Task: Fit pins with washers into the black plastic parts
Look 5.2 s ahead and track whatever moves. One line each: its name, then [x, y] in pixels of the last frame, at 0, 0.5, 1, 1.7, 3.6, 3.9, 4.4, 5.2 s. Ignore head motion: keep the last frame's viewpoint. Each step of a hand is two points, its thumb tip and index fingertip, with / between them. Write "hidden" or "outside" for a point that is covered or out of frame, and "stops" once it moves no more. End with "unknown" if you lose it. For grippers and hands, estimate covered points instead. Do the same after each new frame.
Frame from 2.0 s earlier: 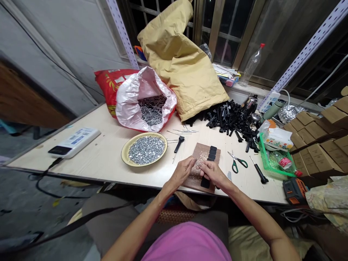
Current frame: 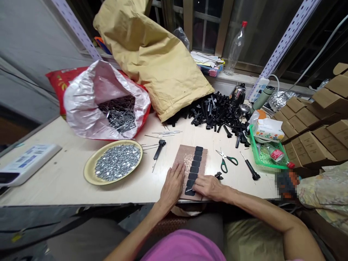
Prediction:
black plastic part with pin: [159, 149] [159, 149] [159, 149] [178, 151] hidden hidden hidden [209, 185]
left hand: [180, 176]/[186, 166] [179, 176]/[185, 166] [170, 167]/[173, 160] [153, 174]/[157, 175] [150, 166]/[148, 164] [165, 174]/[163, 172] [173, 176]/[172, 173] [177, 176]/[178, 172]

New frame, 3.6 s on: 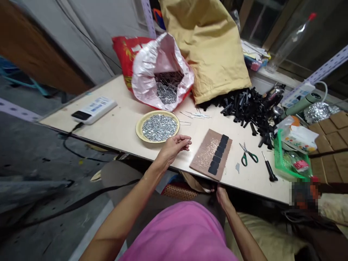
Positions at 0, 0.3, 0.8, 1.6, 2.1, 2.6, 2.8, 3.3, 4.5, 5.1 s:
black plastic part with pin: hidden hidden hidden [227, 175] [226, 174] [218, 167] [215, 165] hidden [238, 161] [231, 169]
left hand: [193, 141]/[189, 139] [202, 151]/[198, 150] [212, 155]/[208, 153] [217, 156]/[213, 153] [216, 156]/[213, 155] [214, 154]/[212, 153] [213, 153]/[211, 152] [213, 153]/[211, 152] [209, 156]/[213, 149] [206, 156]/[212, 149]

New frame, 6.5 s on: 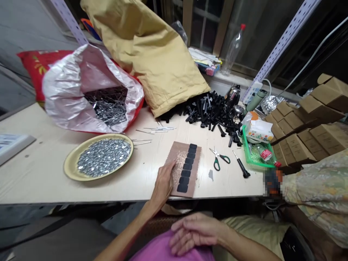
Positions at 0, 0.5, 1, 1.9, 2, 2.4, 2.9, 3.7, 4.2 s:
bunch of black plastic parts: hidden hidden [197, 146] [180, 134] [181, 135] [183, 136] [187, 136] [184, 135] [186, 133]
left hand: [169, 173]/[177, 162] [180, 169]/[182, 158] [195, 146]/[201, 139] [189, 130]/[192, 141] [190, 131]/[192, 139] [190, 130]/[190, 131] [192, 131]/[192, 130] [190, 131]/[189, 132] [195, 134]/[195, 133]
right hand: [183, 220]/[173, 230] [224, 134]/[224, 132] [212, 124]/[212, 128] [209, 123]/[209, 120] [211, 122]/[211, 120] [203, 137]/[201, 135] [200, 135]/[199, 136] [203, 136]/[202, 136] [191, 145]/[186, 134]

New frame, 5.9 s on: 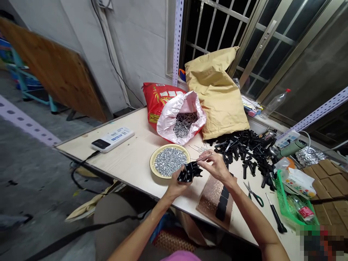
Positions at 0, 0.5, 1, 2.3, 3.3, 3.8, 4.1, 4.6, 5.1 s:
bunch of black plastic parts: hidden [183, 171] [179, 164] [180, 160] [189, 167] [191, 166] [193, 166] [197, 167] [182, 163]
thin metal pin: hidden hidden hidden hidden hidden hidden [209, 148] [202, 167] hidden
right hand: [197, 161]/[197, 162] [192, 161]/[186, 150] [208, 157]/[203, 157] unknown

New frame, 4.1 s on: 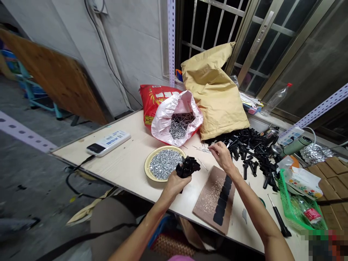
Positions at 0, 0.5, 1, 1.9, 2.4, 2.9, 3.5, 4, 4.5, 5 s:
bunch of black plastic parts: [188, 167] [192, 169] [176, 165] [190, 166] [193, 168] [203, 166] [187, 161] [184, 160] [178, 163] [180, 160]
thin metal pin: [206, 149] [196, 169] hidden hidden hidden hidden hidden hidden hidden hidden
thin metal pin: hidden hidden [198, 149] [196, 164] hidden hidden hidden hidden hidden hidden
left hand: [189, 177]/[189, 173] [194, 178]/[193, 174] [185, 169]/[181, 165] [187, 177]/[190, 169] [197, 180]/[197, 174] [211, 175]/[206, 173] [199, 156]/[197, 154] [198, 156]/[196, 157] [196, 158]/[191, 166] [194, 157]/[190, 162]
right hand: [210, 150]/[207, 150] [201, 164]/[199, 168] [197, 159]/[196, 160] [207, 157]/[203, 160] [201, 164]/[194, 154] [207, 167]/[202, 165] [205, 159]/[205, 156] [210, 160]/[210, 161] stops

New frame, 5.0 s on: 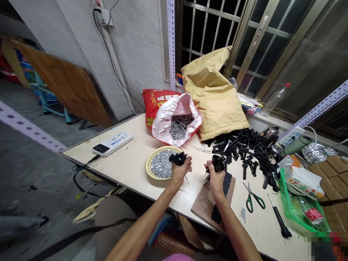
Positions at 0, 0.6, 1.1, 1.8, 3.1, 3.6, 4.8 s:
bunch of black plastic parts: [178, 159] [177, 160] [183, 166] [179, 160] [181, 163] hidden hidden
second bunch of black plastic parts: [217, 164] [216, 166] [214, 165] [210, 163] [197, 159] stops
left hand: [192, 156]/[188, 162] [192, 158]/[187, 163] [197, 161]/[190, 166] [193, 161]/[191, 163] [189, 153]/[191, 160] [169, 165]/[170, 170] [176, 163]/[176, 161]
right hand: [209, 161]/[210, 162] [207, 162]/[208, 163] [205, 163]/[208, 164] [202, 163]/[204, 165] [195, 175]/[189, 170] [200, 161]/[199, 157] [181, 167]/[177, 166]

